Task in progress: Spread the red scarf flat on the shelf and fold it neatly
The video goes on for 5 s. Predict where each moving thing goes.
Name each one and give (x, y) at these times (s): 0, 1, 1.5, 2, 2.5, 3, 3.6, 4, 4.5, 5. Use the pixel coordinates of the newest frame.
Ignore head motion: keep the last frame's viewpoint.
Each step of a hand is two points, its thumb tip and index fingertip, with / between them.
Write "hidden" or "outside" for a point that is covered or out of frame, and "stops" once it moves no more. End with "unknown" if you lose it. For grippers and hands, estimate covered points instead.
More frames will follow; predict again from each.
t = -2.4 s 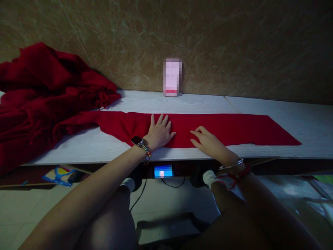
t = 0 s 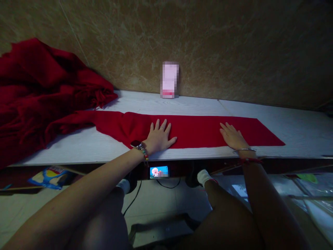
left hand: (176, 138)/(170, 124) (178, 139)/(178, 140) (180, 142)/(182, 142) (181, 139)/(181, 139) (175, 145)/(181, 143) (182, 147)/(181, 140) (182, 137)/(181, 137) (176, 132)/(173, 125) (176, 128)/(175, 121) (174, 131)/(171, 122)
right hand: (220, 129)/(219, 124) (203, 142)/(196, 143) (203, 143)/(200, 146) (197, 141)/(194, 144) (198, 145)/(191, 148) (198, 145)/(186, 143) (199, 146)/(184, 144) (200, 147)/(184, 144) (199, 146)/(184, 145) (192, 138)/(186, 139)

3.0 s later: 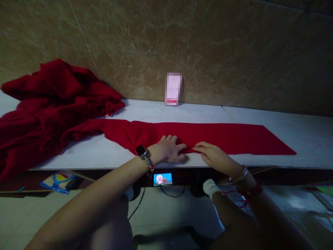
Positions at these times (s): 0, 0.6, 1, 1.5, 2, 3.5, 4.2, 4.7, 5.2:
left hand: (186, 155)/(184, 148) (186, 144)/(185, 145) (180, 140)/(177, 132) (179, 136)/(179, 128) (178, 139)/(175, 129) unknown
right hand: (202, 153)/(189, 151) (202, 154)/(188, 152) (204, 155)/(188, 152) (203, 154)/(188, 152) (195, 146)/(189, 147) (200, 135)/(198, 128) (186, 133)/(184, 126) (193, 138)/(191, 128) (205, 156)/(197, 151)

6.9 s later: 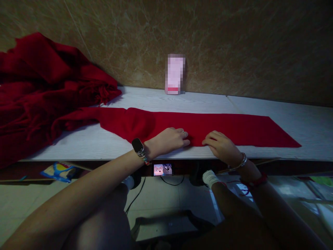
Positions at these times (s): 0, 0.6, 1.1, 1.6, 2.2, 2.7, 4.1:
left hand: (183, 144)/(186, 143) (177, 148)/(186, 146) (182, 152)/(185, 148) (176, 158)/(183, 146) (173, 159)/(183, 146) (175, 160)/(182, 147) (176, 141)/(178, 130)
right hand: (208, 142)/(201, 146) (206, 144)/(200, 147) (201, 142)/(193, 138) (200, 138)/(194, 132) (191, 133)/(185, 128) (184, 130)/(177, 125) (184, 128)/(180, 119)

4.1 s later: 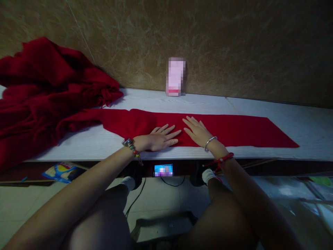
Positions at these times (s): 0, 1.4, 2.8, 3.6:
left hand: (177, 141)/(179, 131) (181, 136)/(175, 123) (141, 144)/(149, 119) (116, 127)/(119, 106)
right hand: (185, 129)/(181, 121) (213, 134)/(211, 126) (188, 140)/(184, 130) (181, 145)/(176, 134)

